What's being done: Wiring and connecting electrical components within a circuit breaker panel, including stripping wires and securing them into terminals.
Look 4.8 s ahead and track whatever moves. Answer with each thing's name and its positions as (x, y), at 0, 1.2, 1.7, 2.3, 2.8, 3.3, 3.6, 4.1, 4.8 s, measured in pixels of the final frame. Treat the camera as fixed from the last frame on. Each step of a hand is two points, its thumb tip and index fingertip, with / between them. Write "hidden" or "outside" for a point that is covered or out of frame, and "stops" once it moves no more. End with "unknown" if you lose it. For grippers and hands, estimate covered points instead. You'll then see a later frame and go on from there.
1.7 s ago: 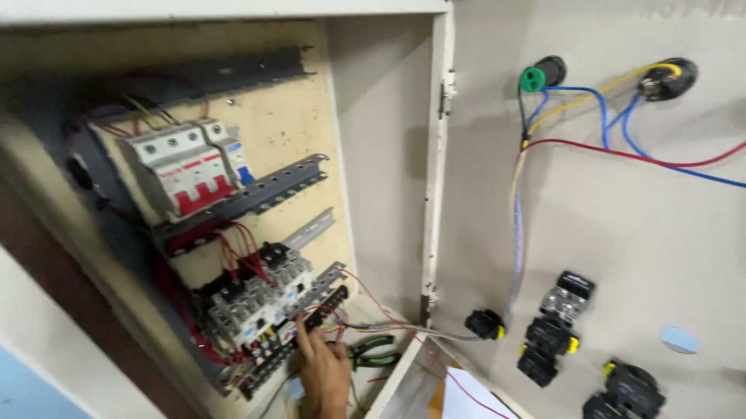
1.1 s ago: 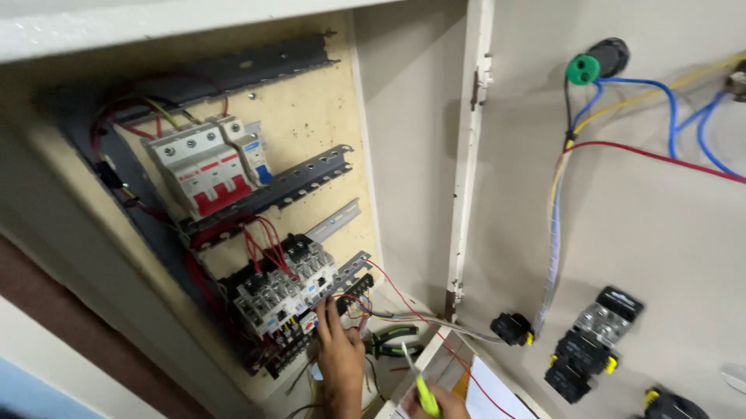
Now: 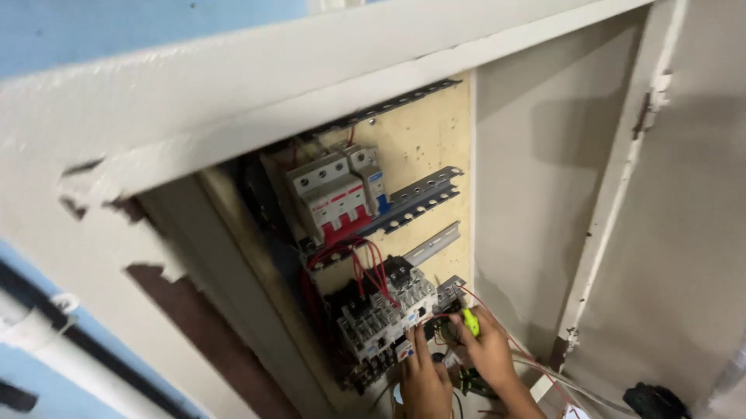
left hand: (430, 369)/(420, 325) (441, 363)/(431, 317) (438, 362)/(431, 317) (438, 361)/(429, 318) (438, 361)/(429, 319) (440, 360)/(431, 318) stops
right hand: (454, 317)/(461, 323) (456, 310)/(457, 310) (450, 322)/(455, 323) (461, 321)/(458, 314) (459, 330)/(456, 328) (453, 336)/(449, 332) (452, 322)/(449, 316) (448, 315)/(445, 317) (453, 325)/(451, 326)

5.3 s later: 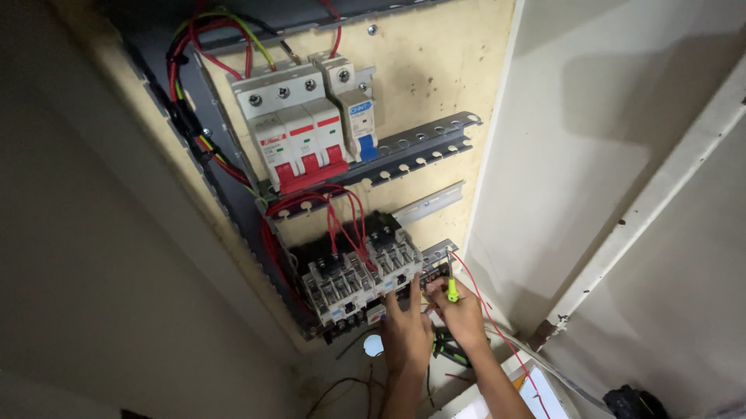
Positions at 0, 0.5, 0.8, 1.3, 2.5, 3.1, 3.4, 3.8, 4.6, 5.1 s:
yellow-green screwdriver: (452, 287) (454, 287) (453, 288) (452, 287) (452, 286) (450, 289) (450, 294) (461, 313) (433, 363) (416, 393)
short red wire: (427, 287) (427, 291) (427, 292) (426, 293) (426, 288) (425, 285) (425, 285) (426, 296) (431, 297) (450, 292)
left hand: (417, 317)/(416, 275) (418, 318)/(416, 278) (419, 317)/(416, 278) (418, 318)/(417, 276) (421, 293)/(421, 287) (422, 290)/(428, 291) (421, 295)/(424, 289) (426, 299)/(428, 296) (432, 299)/(432, 304) (452, 301)/(456, 302)
right hand: (432, 287)/(429, 288) (435, 286)/(432, 288) (435, 286)/(431, 288) (434, 286)/(431, 289) (435, 287)/(433, 290) (432, 291)/(429, 289) (431, 298)/(425, 293) (439, 313)/(441, 304) (416, 397)/(400, 373) (449, 365)/(454, 349)

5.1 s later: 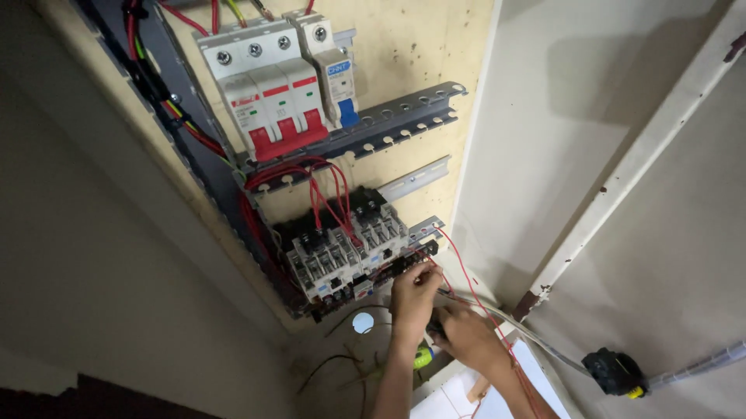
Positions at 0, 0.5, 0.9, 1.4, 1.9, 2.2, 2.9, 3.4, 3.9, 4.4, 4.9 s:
green and black pliers: (436, 327) (453, 328) (453, 405) outside outside outside outside outside (439, 416) (438, 387) (478, 400)
short red wire: (436, 267) (393, 327) (390, 367) (398, 370) (403, 360) (403, 355) (398, 341) (403, 333) (403, 330) (381, 337) (382, 312)
left hand: (437, 274)/(442, 276) (423, 361)/(426, 357) (400, 413)/(403, 413) outside outside outside outside (412, 410)/(396, 411) (416, 409)/(401, 402) (365, 348)/(350, 324) (431, 315)/(441, 315)
right hand: (436, 338)/(440, 322) (451, 341)/(449, 343) (458, 407)/(427, 409) outside outside outside outside outside outside/(430, 415) (426, 413)/(433, 383) outside/(468, 397)

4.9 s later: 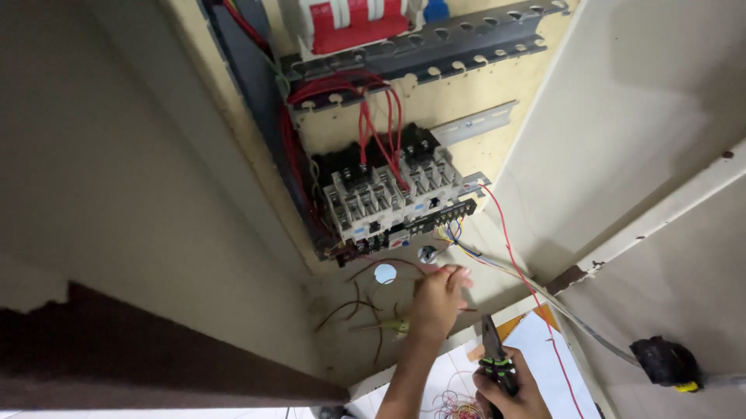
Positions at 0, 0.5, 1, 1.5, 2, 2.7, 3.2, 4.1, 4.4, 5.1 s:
green and black pliers: (495, 360) (506, 309) (499, 258) (467, 265) (459, 267) (475, 245) (485, 217) (478, 222) (485, 223) (491, 221)
short red wire: (408, 263) (467, 248) (454, 240) (426, 258) (423, 252) (404, 240) (415, 224) (413, 227) (416, 225) (433, 218)
left hand: (459, 272)/(469, 274) (453, 236)/(460, 238) (440, 231)/(452, 242) (417, 254)/(425, 261) (427, 249)/(446, 263) (348, 246)/(341, 248) (350, 249)/(343, 248) (353, 252)/(346, 249) (348, 251)/(341, 248) (352, 259)/(340, 253)
right hand: (475, 376)/(484, 355) (483, 316)/(494, 309) (472, 242)/(483, 247) (436, 269)/(453, 259) (437, 275)/(445, 263) (448, 241)/(465, 245) (469, 208)/(493, 204) (464, 218)/(473, 214) (468, 212)/(476, 209) (473, 204)/(483, 207)

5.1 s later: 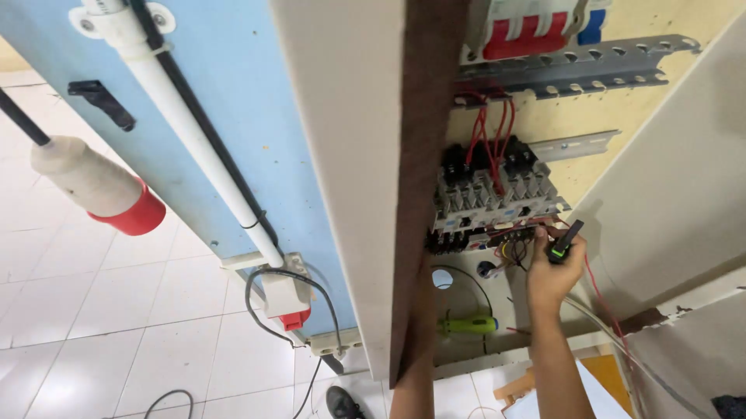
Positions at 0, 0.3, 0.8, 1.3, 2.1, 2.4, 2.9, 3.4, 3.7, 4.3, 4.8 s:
green and black pliers: (562, 246) (562, 240) (554, 239) (545, 239) (551, 241) (548, 239) (551, 241) (543, 243) (545, 244) (553, 248) (556, 250)
short red wire: (504, 230) (507, 226) (493, 231) (484, 233) (482, 241) (480, 239) (482, 241) (479, 243) (479, 244) (499, 228) (502, 230)
left hand: (418, 253)/(409, 245) (406, 258)/(399, 252) (418, 255)/(413, 241) (424, 266)/(411, 242) (423, 283)/(419, 263) (419, 285)/(417, 262) (442, 279)/(448, 270) (493, 262)/(492, 251) (476, 270)/(474, 262) (411, 263)/(395, 244) (421, 249)/(415, 242)
right hand: (545, 226)/(556, 230) (545, 223)/(558, 228) (538, 223)/(552, 226) (524, 232)/(532, 227) (531, 234)/(532, 231) (534, 228)/(533, 228) (528, 233)/(527, 237) (525, 233)/(532, 237) (526, 232)/(534, 238) (538, 235)/(543, 237) (537, 236)/(541, 234)

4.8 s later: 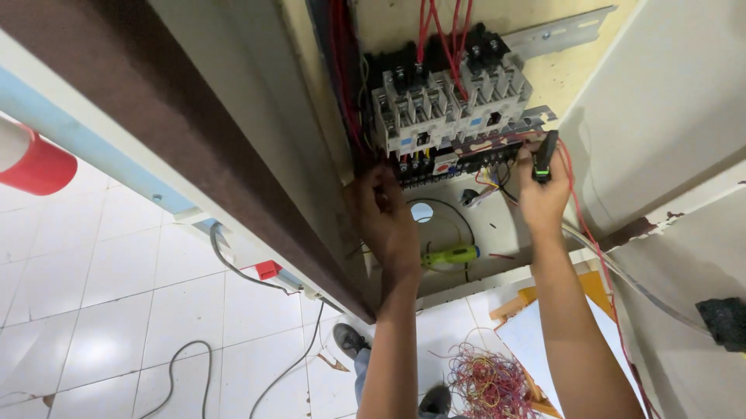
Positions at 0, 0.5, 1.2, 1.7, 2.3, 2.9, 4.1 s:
green and black pliers: (543, 164) (540, 169) (521, 171) (523, 171) (534, 181) (536, 187) (565, 166)
short red wire: (480, 145) (478, 156) (471, 159) (470, 156) (471, 162) (468, 169) (483, 156)
long red wire: (598, 250) (598, 250) (598, 250) (598, 250) (598, 250) (599, 242) (656, 244)
left hand: (388, 176)/(381, 169) (383, 177)/(369, 169) (393, 186)/(382, 178) (386, 184)/(377, 182) (378, 188)/(372, 185) (399, 197)/(392, 193) (437, 193)/(415, 185)
right hand: (522, 150)/(526, 147) (519, 170)/(522, 161) (500, 165)/(507, 167) (502, 162)/(507, 168) (512, 179)/(512, 169) (512, 177)/(519, 173) (555, 129)/(564, 144)

